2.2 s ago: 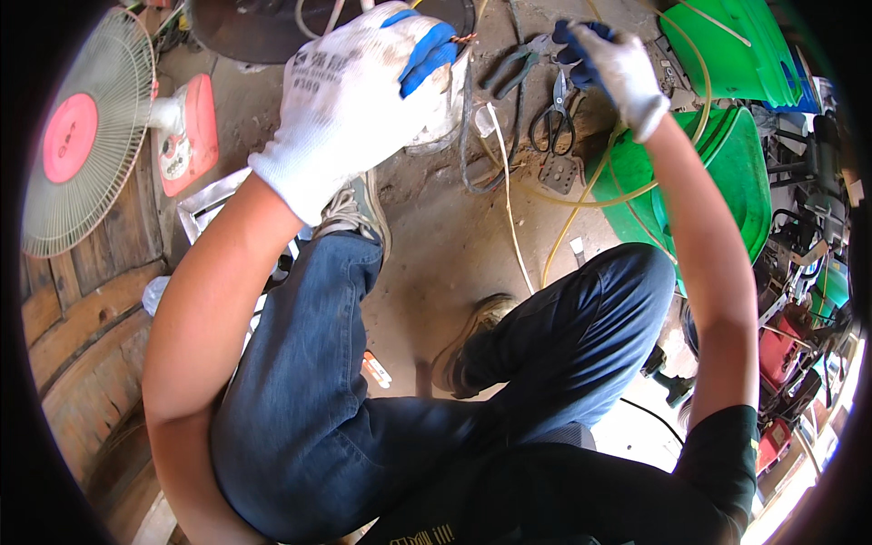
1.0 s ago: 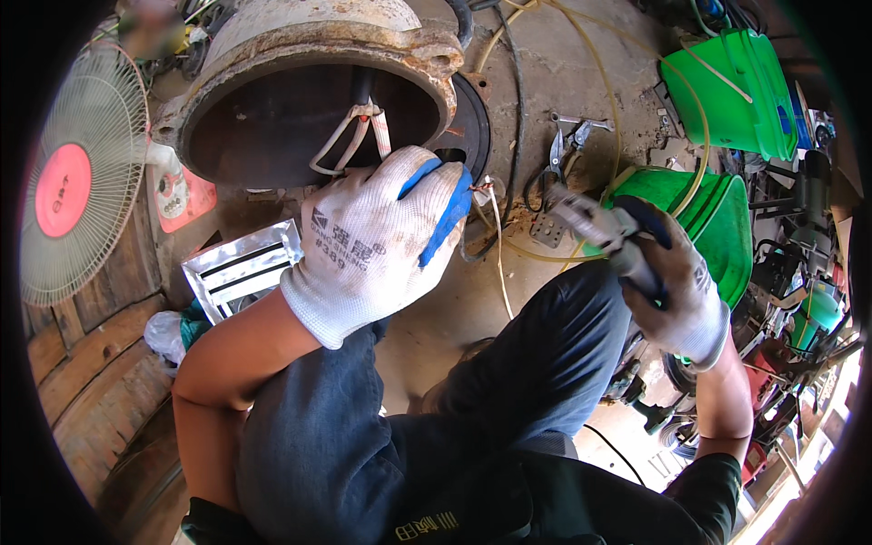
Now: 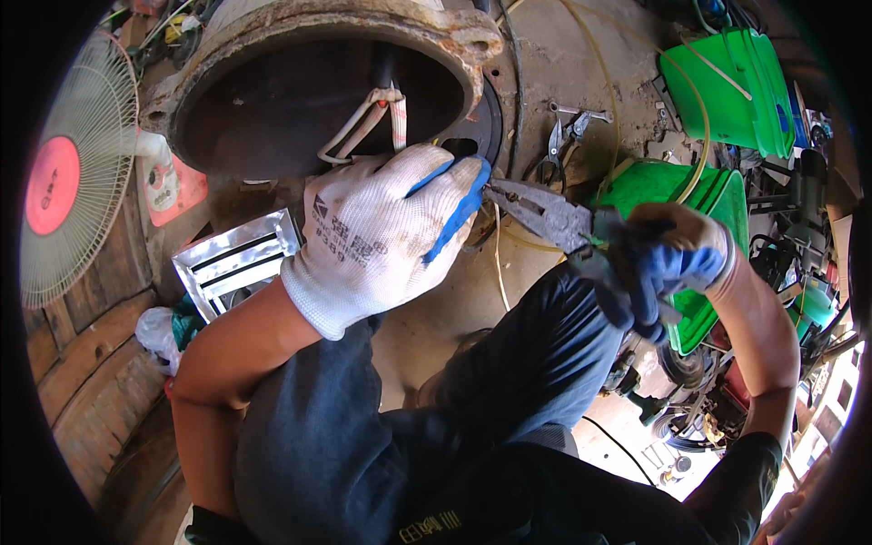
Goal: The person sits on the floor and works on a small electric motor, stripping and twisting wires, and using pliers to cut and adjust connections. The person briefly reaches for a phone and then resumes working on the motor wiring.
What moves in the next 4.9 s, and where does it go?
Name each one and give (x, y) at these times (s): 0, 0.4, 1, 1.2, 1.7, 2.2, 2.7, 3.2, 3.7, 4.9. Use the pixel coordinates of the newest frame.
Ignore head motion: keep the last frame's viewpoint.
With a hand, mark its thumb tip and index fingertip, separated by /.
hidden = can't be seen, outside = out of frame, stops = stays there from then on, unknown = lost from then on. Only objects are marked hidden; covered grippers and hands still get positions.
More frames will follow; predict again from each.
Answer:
green-handled pliers: (575, 229) (601, 187) (579, 183) (577, 183) (574, 182) (597, 223) (583, 184) (573, 184) (597, 200) (545, 143)
red wire with white sleeve: (399, 127) (390, 117) (389, 115) (386, 112) (385, 110) (388, 110) (383, 107) (382, 111) (378, 104) (376, 107)
left hand: (446, 220)/(473, 163) (443, 210)/(463, 157) (446, 210)/(457, 155) (445, 208)/(457, 153) (444, 207)/(458, 155) (443, 204)/(462, 158) (444, 198)/(463, 152) (448, 203)/(457, 154) (441, 195)/(459, 154) (427, 194)/(464, 137)
right hand: (635, 257)/(613, 263) (649, 216)/(651, 181) (634, 213)/(639, 181) (630, 210)/(639, 179) (633, 218)/(638, 187) (640, 296)/(617, 260) (631, 219)/(632, 177) (628, 244)/(619, 216) (635, 256)/(624, 202) (542, 177)/(534, 171)

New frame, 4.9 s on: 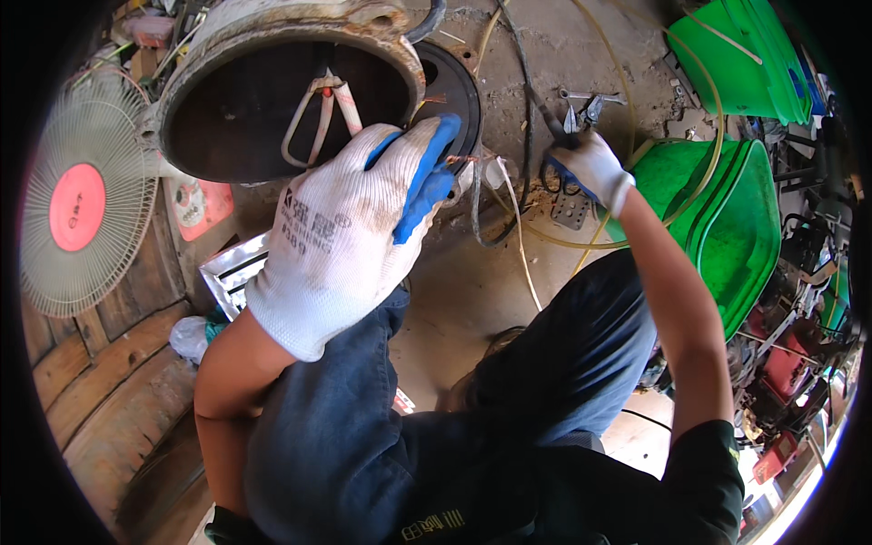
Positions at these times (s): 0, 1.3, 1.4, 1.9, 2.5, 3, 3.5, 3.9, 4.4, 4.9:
green-handled pliers: (556, 129) (529, 123) stops
blue wire: hidden (359, 204) (357, 205) (330, 122) hidden hidden hidden hidden hidden hidden
red wire with white sleeve: (349, 112) (319, 179) (319, 179) (345, 132) (344, 218) stops
left hand: (412, 189)/(438, 127) (248, 243)/(269, 196) (282, 231)/(299, 185) (346, 173)/(366, 154) (329, 182)/(414, 74) (349, 112)/(389, 66) (376, 110)/(397, 60) (359, 96)/(370, 50) (379, 118)/(399, 71) (366, 110)/(370, 74)
right hand: (556, 165)/(548, 160) (396, 200)/(400, 170) (399, 212)/(397, 171) (472, 180)/(456, 124) (395, 189)/(378, 190) (462, 144)/(481, 99) (494, 130)/(501, 122) (448, 169)/(454, 142) (454, 117)/(457, 101) (437, 167)/(450, 163)

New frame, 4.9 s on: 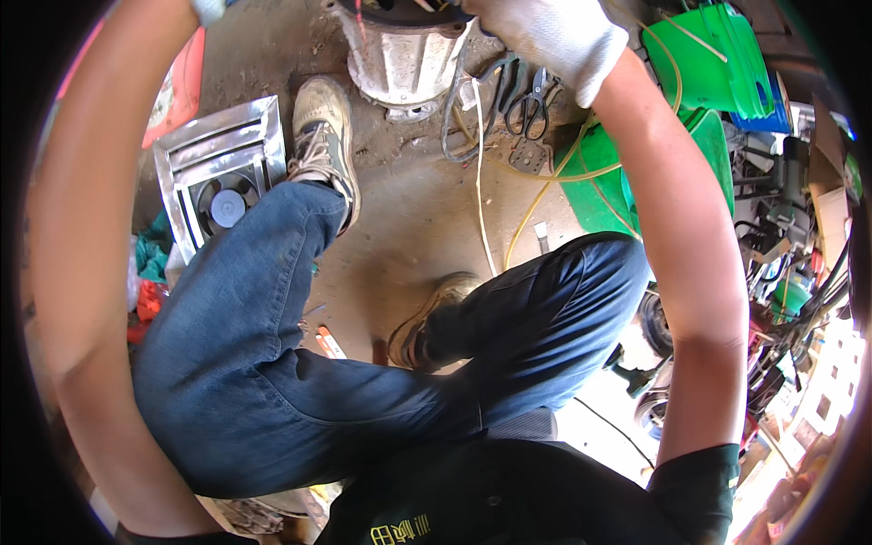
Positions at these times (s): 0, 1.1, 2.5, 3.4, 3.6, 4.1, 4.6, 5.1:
right hand: outside/(465, 8) (413, 22)/(433, 3) outside outside (433, 5)/outside outside (423, 2)/outside outside

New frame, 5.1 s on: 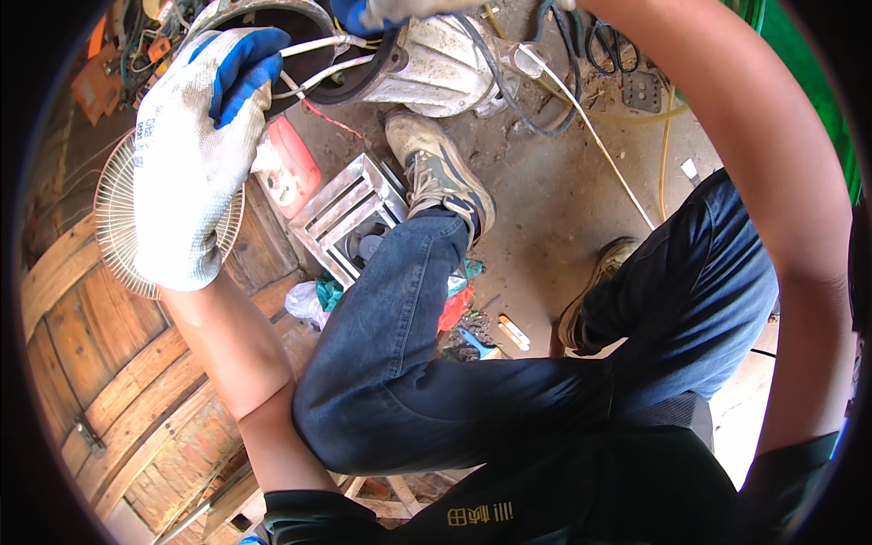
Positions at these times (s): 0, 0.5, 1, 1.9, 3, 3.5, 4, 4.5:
white insulating sleeve: (316, 45) (319, 44) (308, 48) (343, 39) (343, 58) (357, 79) (353, 75) hidden
blue wire: hidden hidden (288, 46) (319, 40) (255, 71) (281, 89) (251, 76) (251, 76)
red wire with white sleeve: (302, 99) (302, 99) (302, 99) (302, 99) (302, 99) (302, 99) (302, 99) (295, 64)
left hand: (250, 79)/(260, 37) (260, 63)/(277, 24) (248, 74)/(263, 34) (280, 58)/(296, 21) (327, 149)/(313, 79) (370, 228)/(359, 186) (293, 146)/(284, 101) (298, 103)/(292, 74)
right hand: (371, 26)/(385, 16) (368, 73)/(382, 43) (330, 74)/(351, 56) (374, 53)/(386, 38) (535, 2)/outside (399, 34)/(452, 18) (397, 10)/(409, 6) (335, 104)/(359, 84)

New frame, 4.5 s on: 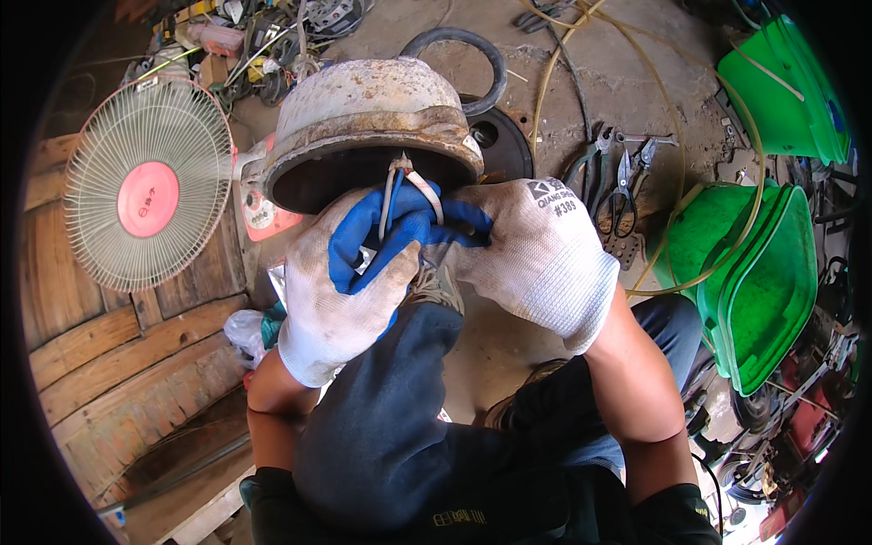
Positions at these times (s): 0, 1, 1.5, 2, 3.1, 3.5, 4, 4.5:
black-handled scissors: (621, 192) (621, 192) (621, 192) (621, 192) (621, 192) (628, 180) (613, 202) (615, 211)
red wire with white sleeve: (429, 199) (447, 205) (424, 194) (396, 196) (406, 166) (391, 182) (395, 186) (400, 186)
yellow wire: (478, 184) (478, 184) (478, 184) (479, 192) (537, 217) (529, 225) (529, 222) (535, 220)
left hand: (413, 241)/(416, 200) (483, 293)/(547, 245) (435, 304)/(497, 249) (474, 270)/(478, 213) (493, 249)/(529, 198) (495, 249)/(517, 204) (502, 245)/(515, 206) (503, 238)/(519, 207)
right hand: (440, 253)/(459, 232) (551, 298)/(543, 262) (557, 319)/(556, 293) (522, 207)/(514, 169) (668, 201)/(665, 192) (610, 191)/(622, 193) (620, 178)/(648, 181) (635, 158)/(636, 157)

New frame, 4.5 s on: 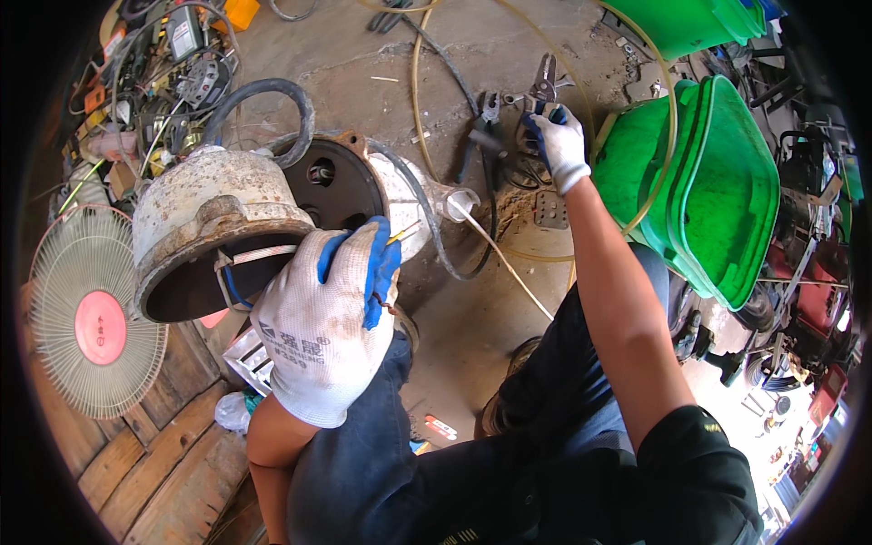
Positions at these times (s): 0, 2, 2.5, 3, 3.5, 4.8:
wire stripper: (542, 93) (415, 259) (414, 260) (416, 261) (428, 256) (503, 96)
red wire with white sleeve: (270, 252) (265, 253) (260, 251) (256, 251) (265, 235) (280, 226)
yellow wire: (401, 234) (376, 245) (372, 246) (373, 249) (374, 252) (377, 259)
left hand: (378, 265)/(376, 229) (373, 275)/(360, 238) (368, 275)/(351, 245) (372, 280)/(355, 244) (395, 278)/(364, 232) (359, 280)/(360, 224)
right hand: (528, 114)/(529, 113) (415, 296)/(434, 212) (412, 299)/(433, 213) (423, 296)/(435, 230) (435, 307)/(432, 255) (446, 255)/(407, 195)

